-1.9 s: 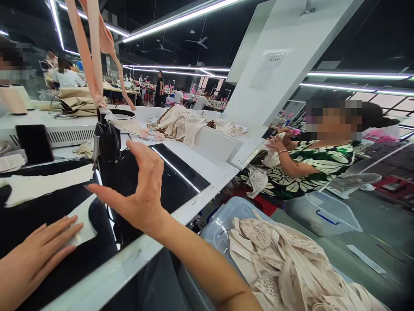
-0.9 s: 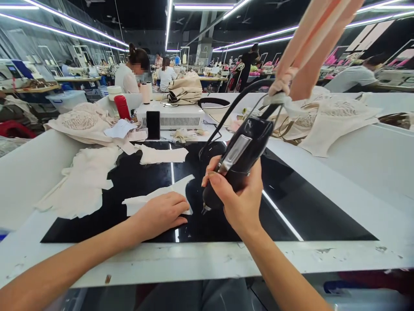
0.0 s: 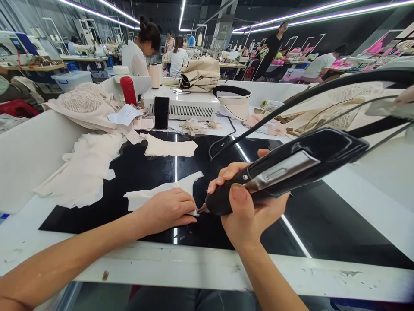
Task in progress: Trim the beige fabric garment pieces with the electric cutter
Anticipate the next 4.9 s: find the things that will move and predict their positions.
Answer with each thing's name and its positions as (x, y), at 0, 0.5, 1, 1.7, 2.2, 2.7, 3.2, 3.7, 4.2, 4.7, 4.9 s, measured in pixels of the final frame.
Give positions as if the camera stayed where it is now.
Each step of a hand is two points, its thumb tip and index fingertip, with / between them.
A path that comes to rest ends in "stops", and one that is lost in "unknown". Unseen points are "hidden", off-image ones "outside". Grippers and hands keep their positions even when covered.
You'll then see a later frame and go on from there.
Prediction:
black electric cutter: (281, 171) (282, 176) (278, 170) (269, 172) (270, 171) (274, 170) (282, 169) (269, 169) (269, 169) (264, 169) (268, 170)
left hand: (197, 218)/(191, 213) (195, 212)/(190, 213) (196, 210)/(191, 212) (191, 211)/(191, 212) (190, 220)/(194, 210) (190, 221)/(193, 210) (189, 220)/(193, 210) stops
right hand: (229, 180)/(255, 169) (233, 187)/(257, 167) (231, 179)/(257, 162) (223, 180)/(250, 166) (224, 178)/(250, 166) (224, 178)/(250, 164) (227, 174)/(255, 162) (225, 175)/(250, 164) (224, 176)/(248, 164) (218, 174)/(242, 166) (222, 175)/(246, 165)

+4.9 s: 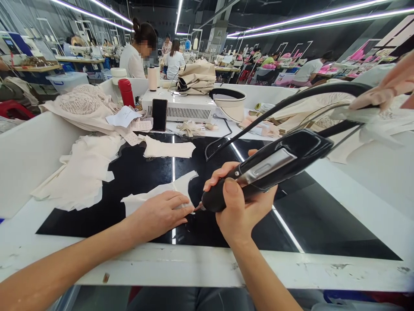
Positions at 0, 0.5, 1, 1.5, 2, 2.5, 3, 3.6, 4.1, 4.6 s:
black electric cutter: (264, 169) (261, 173) (237, 182) (296, 167) (281, 160) (282, 160) (279, 160) (287, 169) (286, 168) (281, 168)
beige fabric piece: (161, 194) (163, 195) (155, 211) (163, 222) (160, 221) stops
left hand: (187, 218)/(193, 209) (186, 214)/(191, 205) (180, 232)/(191, 224) (185, 234)/(190, 229) (201, 217)/(208, 211) (197, 214)/(205, 209) (198, 214)/(206, 209) (197, 214)/(207, 209) (197, 212)/(207, 209) (190, 210)/(200, 208)
right hand: (222, 175)/(244, 165) (215, 178)/(243, 168) (200, 194)/(229, 185) (249, 167)/(277, 164) (237, 165)/(259, 161) (236, 165)/(258, 161) (237, 165)/(258, 162) (243, 170)/(263, 169) (241, 170)/(262, 167) (236, 171)/(260, 167)

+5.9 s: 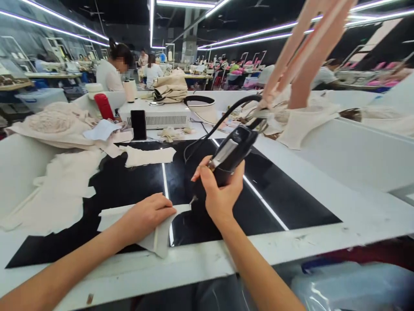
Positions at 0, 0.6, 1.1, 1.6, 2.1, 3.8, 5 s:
black electric cutter: (228, 157) (221, 156) (217, 157) (226, 158) (224, 164) (215, 172) (208, 174)
left hand: (168, 211)/(175, 212) (170, 212)/(176, 213) (169, 212)/(176, 214) (168, 212)/(176, 214) (167, 211)/(174, 214) (148, 216)/(163, 208) unknown
right hand: (198, 165)/(215, 159) (192, 163)/(209, 159) (190, 164)/(205, 162) (198, 163)/(214, 159) (195, 170)/(210, 164) (187, 177)/(208, 168) (176, 179)/(202, 163)

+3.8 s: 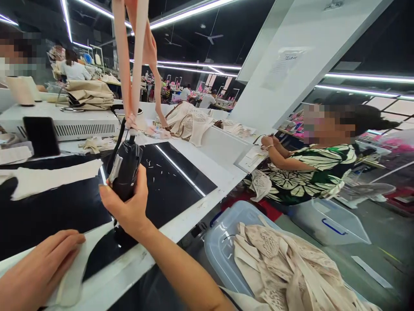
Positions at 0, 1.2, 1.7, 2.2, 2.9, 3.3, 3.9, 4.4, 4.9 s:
black electric cutter: (125, 175) (122, 178) (119, 179) (122, 180) (134, 176) (135, 171) (132, 174) stops
beige fabric piece: (49, 263) hidden hidden hidden (72, 237) (74, 236) (68, 239) stops
right hand: (93, 186)/(120, 172) (81, 192)/(117, 169) (75, 195)/(114, 170) (85, 197)/(117, 176) (104, 186)/(125, 180) (108, 181)/(127, 175) (106, 185)/(124, 177) stops

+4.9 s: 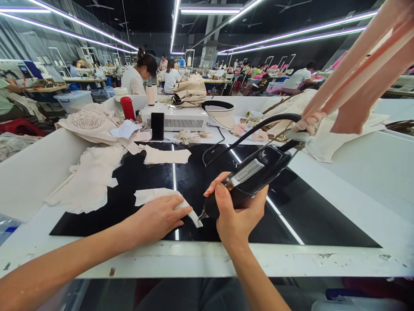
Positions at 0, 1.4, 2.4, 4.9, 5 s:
black electric cutter: (247, 180) (241, 164) (229, 161) (215, 156) (226, 157)
left hand: (180, 222)/(188, 211) (188, 237)/(195, 218) (188, 238)/(195, 220) unknown
right hand: (213, 180)/(234, 178) (212, 165)/(229, 165) (202, 163)/(217, 163) (187, 171)/(216, 147) (193, 170)/(221, 150)

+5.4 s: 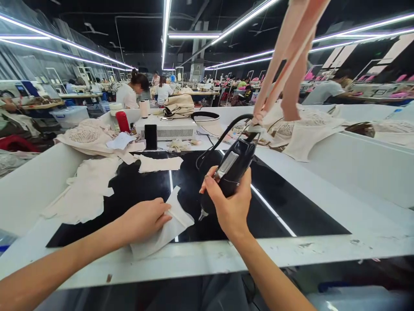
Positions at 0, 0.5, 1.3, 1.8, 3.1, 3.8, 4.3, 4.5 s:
black electric cutter: (230, 173) (230, 176) (231, 176) (228, 175) (216, 167) (216, 167) (211, 165) (209, 163)
left hand: (166, 214)/(167, 214) (181, 222)/(187, 227) (184, 224)/(190, 224) (182, 226)/(189, 226) (182, 228)/(189, 225) (175, 224)/(181, 219) stops
right hand: (204, 174)/(221, 170) (204, 179)/(220, 175) (202, 183)/(220, 175) (201, 180)/(219, 172) (192, 173)/(206, 167) (191, 171)/(208, 161) (189, 169)/(203, 164) (186, 168)/(201, 164)

